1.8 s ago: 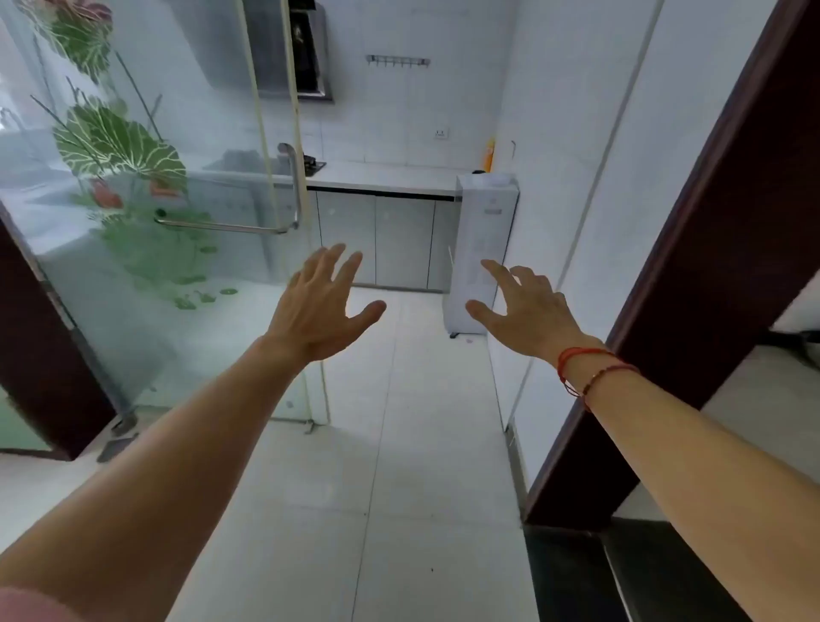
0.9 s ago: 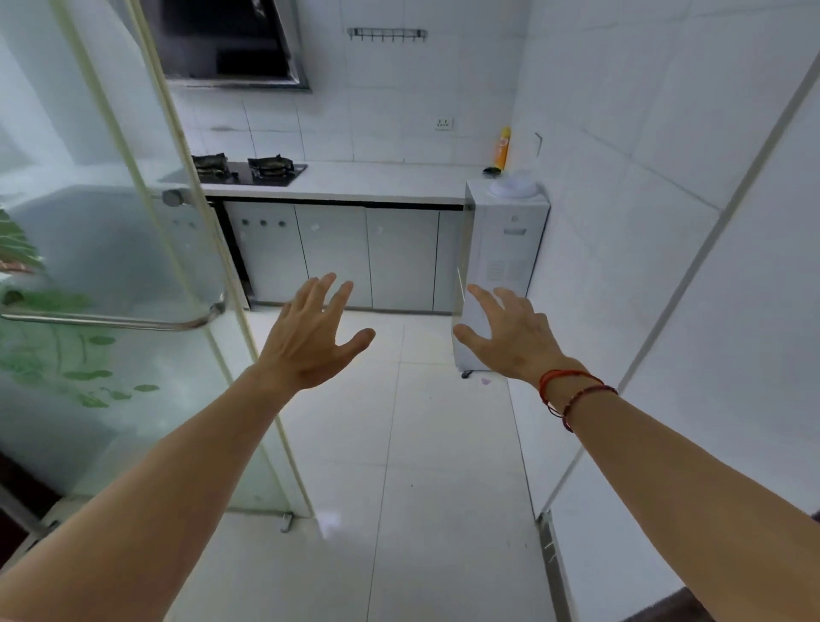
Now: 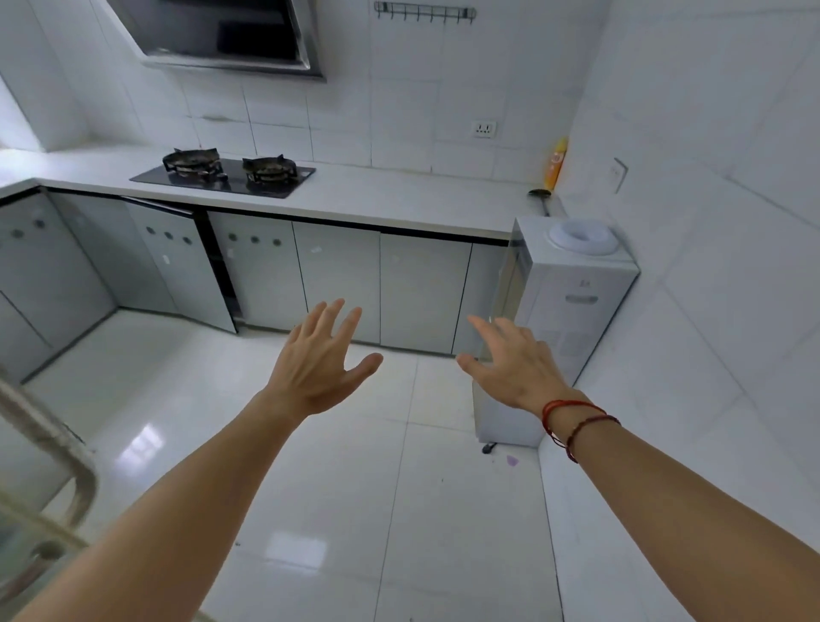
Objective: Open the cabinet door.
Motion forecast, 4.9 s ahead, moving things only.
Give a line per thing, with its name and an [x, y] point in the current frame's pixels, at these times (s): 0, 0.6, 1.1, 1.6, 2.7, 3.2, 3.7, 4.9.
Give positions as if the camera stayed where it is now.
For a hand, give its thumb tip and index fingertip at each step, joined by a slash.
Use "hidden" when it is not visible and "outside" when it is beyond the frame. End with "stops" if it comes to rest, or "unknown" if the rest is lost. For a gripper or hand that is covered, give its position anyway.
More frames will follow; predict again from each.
grey cabinet door, left-hinged: [341, 280] [341, 280] [341, 280] [341, 280] [341, 280] [341, 280] [332, 270] [320, 261]
grey cabinet door, right-hinged: [420, 292] [420, 292] [420, 292] [420, 292] [420, 292] [420, 292] [435, 295] [446, 311]
left hand: [377, 354]/[355, 307] [380, 255]/[363, 235] [380, 215]/[365, 203] [353, 198]/[344, 193] [368, 203]/[360, 210] [364, 211]/[364, 222] [368, 211]/[370, 218] [346, 233]/[344, 236]
right hand: [462, 351]/[475, 314] [433, 256]/[442, 239] [424, 221]/[429, 209] [395, 205]/[402, 198] [394, 211]/[403, 217] [394, 218]/[393, 221] [393, 217]/[394, 221] [392, 248]/[397, 247]

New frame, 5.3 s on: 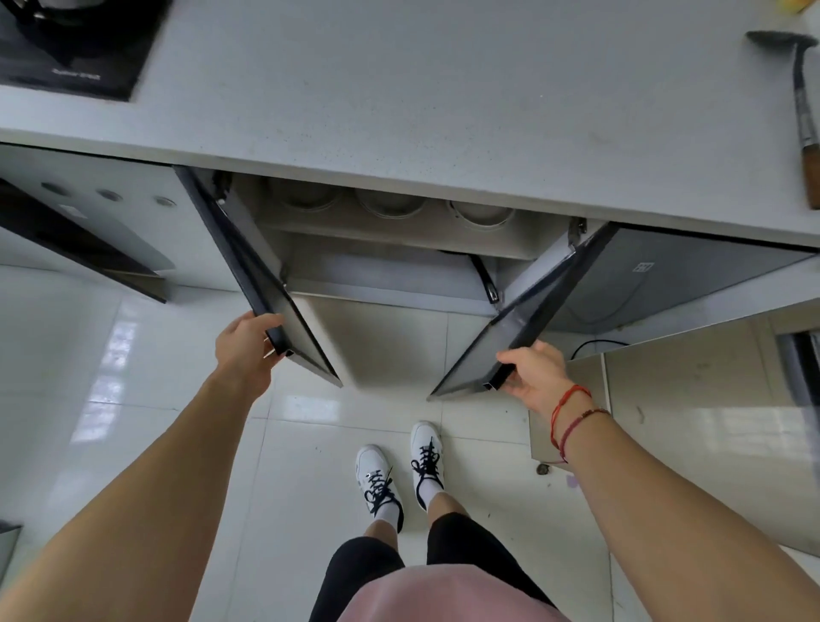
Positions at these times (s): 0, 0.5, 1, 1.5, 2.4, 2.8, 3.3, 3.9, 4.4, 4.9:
grey cabinet door, left-hinged: [263, 282] [257, 289] [251, 292] [240, 286] [188, 288] [180, 287] [206, 323] stops
grey cabinet door, right-hinged: [525, 321] [526, 332] [515, 328] [521, 324] [521, 324] [521, 324] [521, 324] [521, 324] [528, 326] [551, 336]
left hand: [282, 325]/[278, 315] [262, 356]/[245, 325] [258, 352]/[235, 324] [235, 362]/[232, 337] [86, 391]/[111, 371] [96, 374]/[94, 362] [271, 318]/[246, 299] [515, 328]/[488, 307] [559, 386]/[548, 373] [639, 420]/[618, 409]
right hand: [494, 361]/[504, 348] [524, 381]/[529, 364] [499, 333]/[534, 296] [274, 299]/[291, 274] [70, 340]/[120, 327] [108, 325]/[140, 305] [343, 253]/[361, 242] [586, 292]/[599, 281] [562, 354]/[564, 335] [632, 376]/[624, 355]

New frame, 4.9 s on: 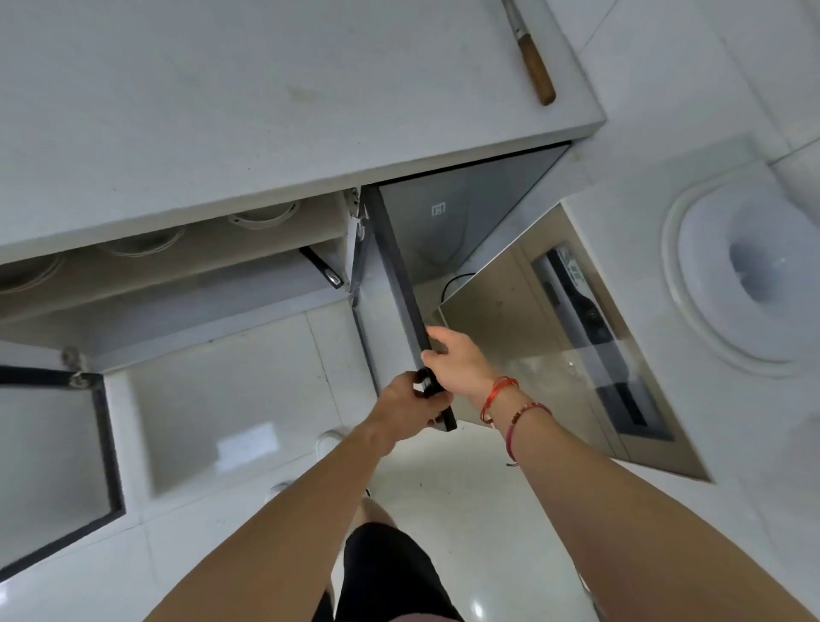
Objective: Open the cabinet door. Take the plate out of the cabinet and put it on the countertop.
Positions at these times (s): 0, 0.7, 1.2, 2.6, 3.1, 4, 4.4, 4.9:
small white plate with pink and blue flowers: [23, 273] [23, 273] [23, 273] [23, 273] [23, 273] [2, 252] [3, 252] [8, 259]
white plate with red-orange pattern: hidden hidden hidden hidden outside [42, 277] [42, 279] [53, 293]
left hand: [450, 396]/[435, 388] [370, 344]/[341, 315] outside outside outside outside outside outside
right hand: [428, 355]/[421, 330] [367, 308]/[380, 266] [46, 322]/[60, 237] outside [49, 351]/[28, 301] [50, 252]/[58, 248] [53, 255]/[43, 243] [65, 254]/[55, 246]

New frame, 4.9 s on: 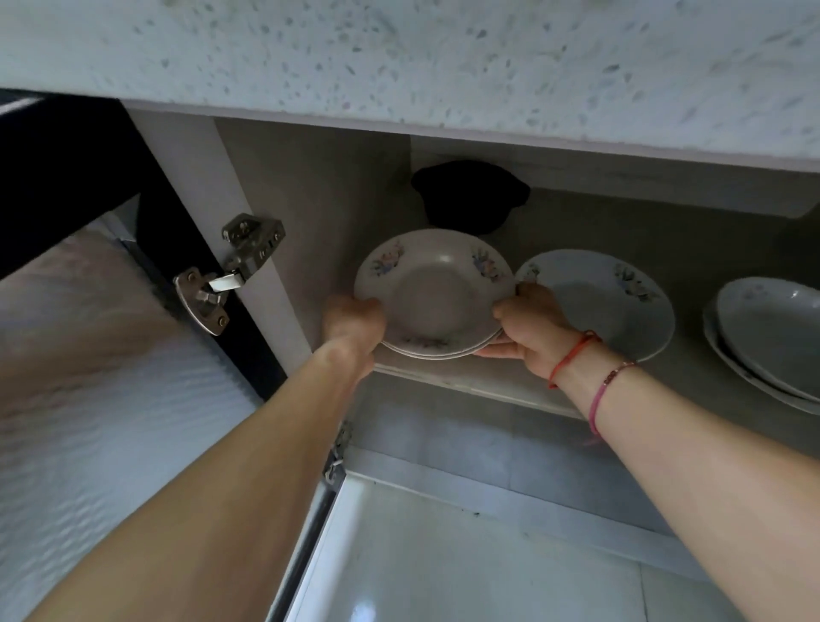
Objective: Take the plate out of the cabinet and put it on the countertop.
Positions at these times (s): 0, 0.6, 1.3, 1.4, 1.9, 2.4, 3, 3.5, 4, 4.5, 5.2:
small white plate with pink and blue flowers: [434, 291] [505, 391] hidden hidden hidden hidden outside outside outside outside outside
white plate with red-orange pattern: [433, 355] hidden hidden hidden hidden hidden hidden hidden hidden hidden outside
left hand: [367, 304]/[363, 303] [351, 447]/[348, 394] unknown
right hand: [495, 313]/[483, 300] [642, 453]/[623, 390] unknown

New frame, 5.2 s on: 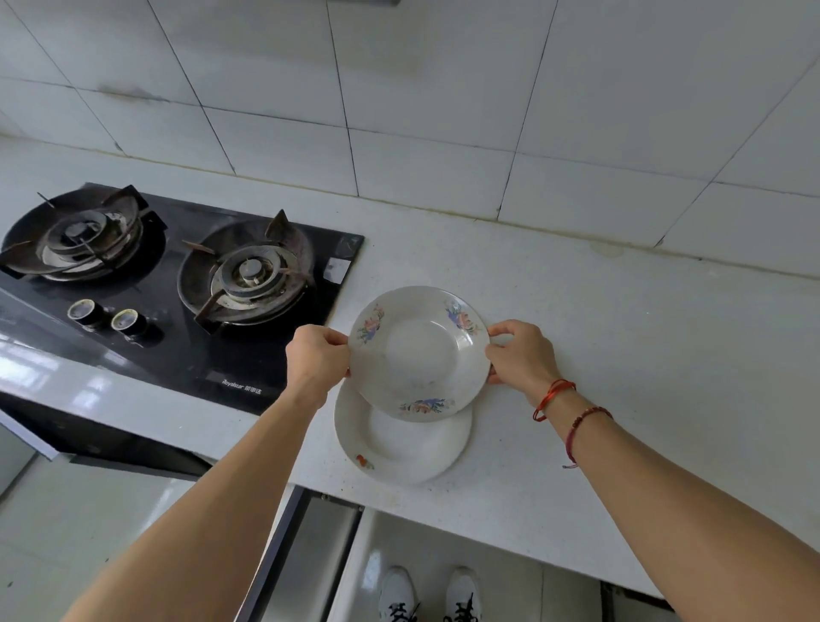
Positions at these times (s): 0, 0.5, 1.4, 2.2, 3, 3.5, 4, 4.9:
small white plate with pink and blue flowers: [419, 353] [433, 306] [434, 294] stops
left hand: [344, 356]/[357, 349] [374, 298]/[378, 296] [379, 284]/[387, 281] [402, 304]/[369, 269] [423, 383]/[379, 327] [411, 528]/[369, 439] outside/[390, 582] [484, 565]/[460, 517]
right hand: [496, 353]/[487, 334] [500, 304]/[493, 287] [489, 297]/[481, 282] [486, 304]/[504, 274] [518, 361]/[534, 310] [547, 498]/[570, 428] outside [552, 579]/[572, 539]

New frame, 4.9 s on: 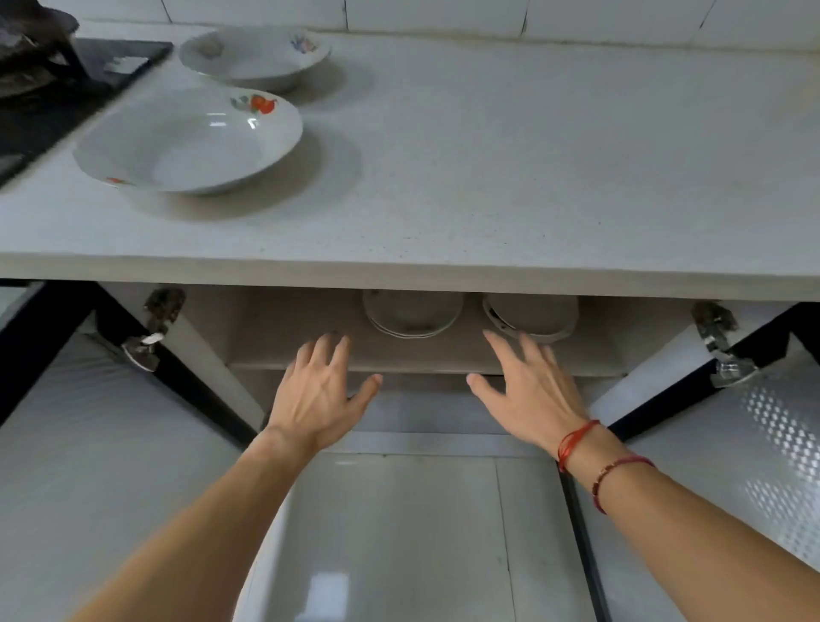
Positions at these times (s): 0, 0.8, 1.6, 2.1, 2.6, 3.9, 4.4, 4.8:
stack of larger white floral plates: [413, 312] [413, 301] [412, 307] [409, 343] [399, 399] [565, 81] [480, 50] [450, 62]
left hand: [377, 374]/[345, 341] [375, 295]/[362, 298] [376, 296]/[369, 304] [352, 348]/[360, 350] [305, 406]/[319, 419] [254, 118]/[304, 96] [318, 67]/[334, 64] [338, 88]/[341, 110]
right hand: [471, 372]/[489, 325] [445, 304]/[455, 296] [454, 313]/[450, 305] [462, 349]/[455, 343] [494, 423]/[483, 420] [759, 192]/[702, 177] [616, 123]/[583, 108] [567, 116]/[540, 86]

